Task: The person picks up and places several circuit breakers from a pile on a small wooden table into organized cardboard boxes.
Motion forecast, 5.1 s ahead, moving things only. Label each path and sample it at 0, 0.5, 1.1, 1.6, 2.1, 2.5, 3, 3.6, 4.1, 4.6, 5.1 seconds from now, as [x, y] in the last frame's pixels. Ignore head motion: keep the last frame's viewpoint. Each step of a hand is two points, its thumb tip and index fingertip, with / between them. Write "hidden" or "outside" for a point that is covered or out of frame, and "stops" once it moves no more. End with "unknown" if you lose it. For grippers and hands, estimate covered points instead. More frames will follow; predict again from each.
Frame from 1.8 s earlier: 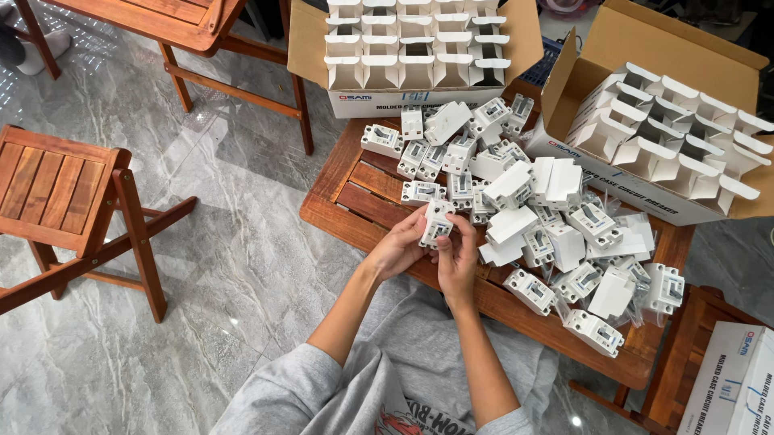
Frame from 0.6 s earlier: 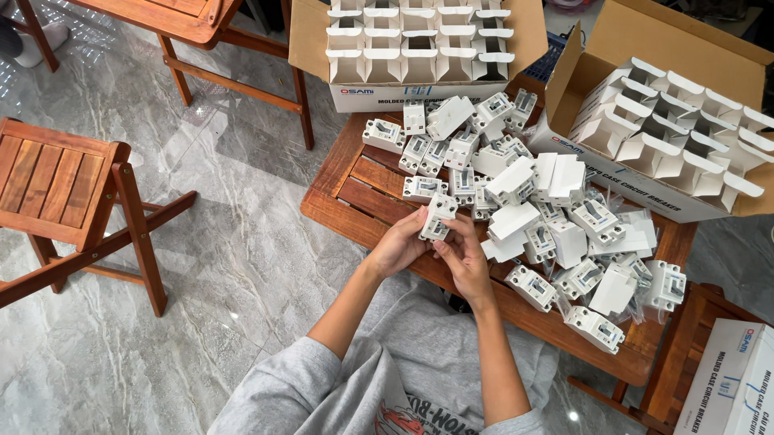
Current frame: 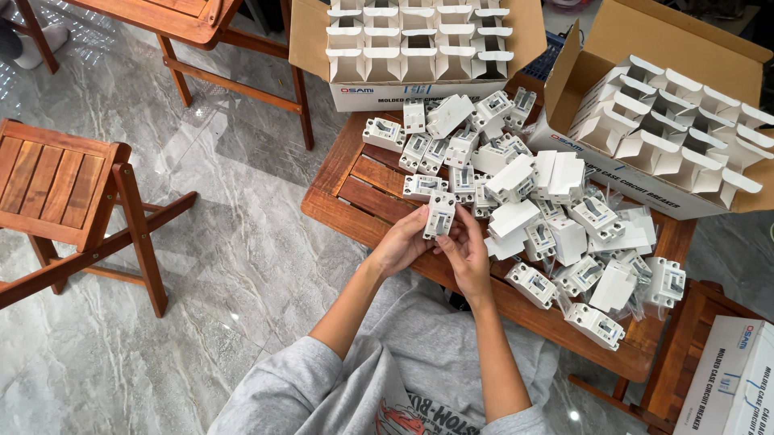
left hand: [426, 209]/[443, 205] [422, 209]/[438, 203] [427, 211]/[441, 199] [424, 209]/[441, 197] [431, 212]/[440, 196] [434, 214]/[441, 197] [434, 213]/[438, 190] [430, 213]/[435, 191] [433, 215]/[435, 191] [429, 214]/[433, 193] [431, 216]/[438, 198]
right hand: [441, 238]/[459, 205] [447, 235]/[452, 207] [451, 237]/[454, 207] [439, 243]/[453, 207] [435, 245]/[456, 210] [452, 232]/[464, 205] [454, 232]/[465, 206] [461, 228]/[457, 208] [462, 223]/[455, 212] [459, 223]/[453, 213] [463, 228]/[460, 213]

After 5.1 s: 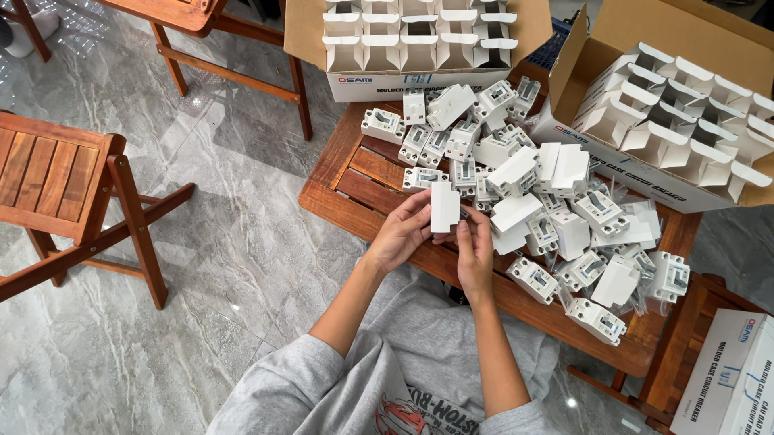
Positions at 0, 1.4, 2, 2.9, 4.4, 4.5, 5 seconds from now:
left hand: [430, 210]/[437, 191] [436, 210]/[436, 187] [437, 214]/[437, 186] [417, 194]/[437, 188] [420, 202]/[429, 186] stops
right hand: [463, 222]/[459, 206] [460, 224]/[459, 198] [453, 223]/[448, 201] [437, 235]/[446, 208] [453, 227]/[458, 203] stops

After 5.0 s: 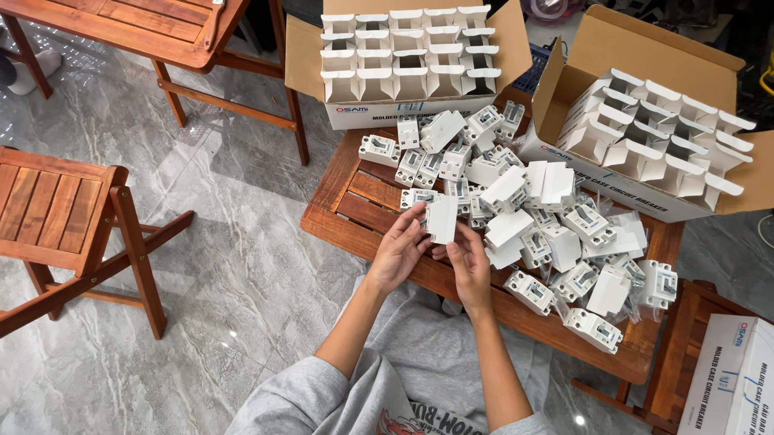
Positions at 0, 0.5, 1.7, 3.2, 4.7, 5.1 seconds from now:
white circuit breaker: [441, 219] [440, 228] [446, 227] [454, 227] [462, 236] [470, 234]
left hand: [417, 222]/[423, 205] [419, 224]/[429, 214] [426, 224]/[431, 212] [437, 240]/[438, 216] [454, 261]/[452, 220] [450, 244]/[459, 211]
right hand: [453, 244]/[455, 222] [455, 251]/[455, 222] [469, 243]/[461, 218] [455, 239]/[463, 211] [440, 247]/[467, 209] [454, 245]/[473, 211]

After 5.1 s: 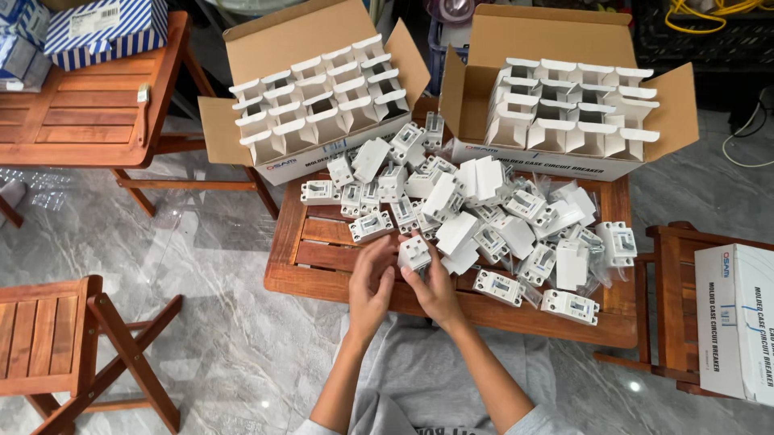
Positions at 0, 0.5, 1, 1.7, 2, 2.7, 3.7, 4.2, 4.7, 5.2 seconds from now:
white circuit breaker: [415, 254] [413, 254] [425, 249] [409, 261] [407, 274] [377, 305] [371, 275] [370, 281] [384, 279] [389, 277]
small white cardboard box: [521, 71] [521, 71] [520, 68] [496, 45] [359, 207] [374, 275] [376, 280] [378, 276] [389, 276] [393, 274]
left hand: [394, 270]/[392, 237] [497, 147]/[501, 130] [539, 62]/[512, 87] [469, 42]/[469, 55] [356, 217]/[342, 201] [389, 302]/[365, 273] [390, 295]/[360, 267] [393, 295]/[361, 263] [398, 297]/[380, 266] [400, 294]/[383, 267]
right hand: [402, 269]/[413, 230] [407, 266]/[416, 237] [411, 255]/[412, 228] [405, 268]/[407, 244] [406, 276]/[402, 258] [382, 321]/[390, 278] [360, 296]/[369, 259] [374, 294]/[368, 281] [516, 290]/[515, 279] [595, 285]/[594, 275]

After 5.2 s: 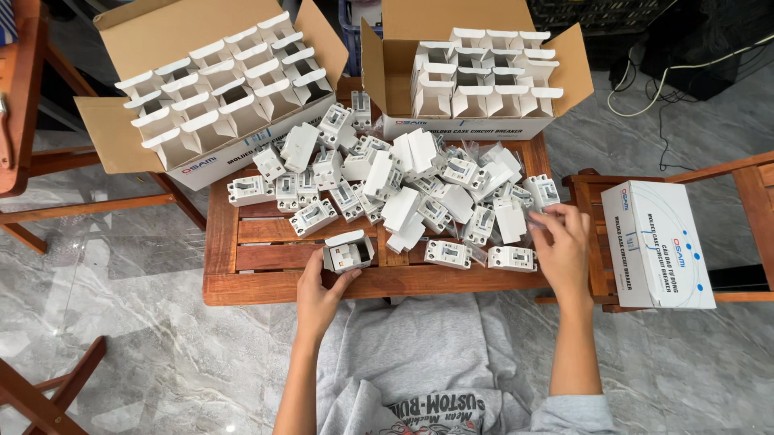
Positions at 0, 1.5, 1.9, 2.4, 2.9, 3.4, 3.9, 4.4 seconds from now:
small white cardboard box: [348, 253] [342, 254] [343, 254] [337, 256] [333, 259] [331, 255] [325, 262] [325, 264]
small clear bag of screws: hidden [377, 252] [360, 249] hidden hidden hidden hidden hidden
left hand: [359, 271]/[337, 248] [350, 270]/[328, 245] [350, 271]/[328, 247] [349, 271]/[327, 247] [344, 274]/[324, 249] [342, 272]/[322, 247] [330, 279]/[322, 261] [327, 277]/[325, 261]
right hand: [532, 227]/[531, 218] [383, 251]/[367, 246] [357, 264]/[354, 244] [353, 249]/[345, 248] [348, 250]/[344, 242] [336, 260]/[351, 250] [352, 273]/[345, 255] [349, 260]/[355, 226]

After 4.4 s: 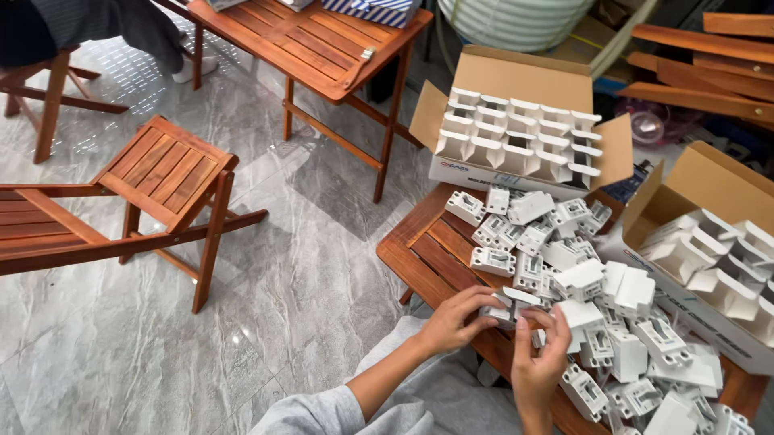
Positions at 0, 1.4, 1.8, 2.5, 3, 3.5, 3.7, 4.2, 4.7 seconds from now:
small white cardboard box: [510, 309] [508, 311] [515, 320] [726, 179] [677, 208] [667, 214] stops
left hand: [495, 320]/[502, 307] [495, 323]/[505, 319] [495, 325]/[508, 305] [655, 307]/[647, 260] [658, 307]/[636, 263] [659, 307]/[638, 267] [657, 306]/[640, 268] [506, 261]/[506, 243] [493, 282]/[487, 251]
right hand: [521, 323]/[549, 304] [507, 328]/[511, 318] [498, 330]/[533, 314] [717, 190]/[763, 178] [667, 215]/[689, 198] [703, 207]/[703, 202] [745, 212]/[748, 202] [591, 345]/[582, 338] [504, 313]/[496, 308]

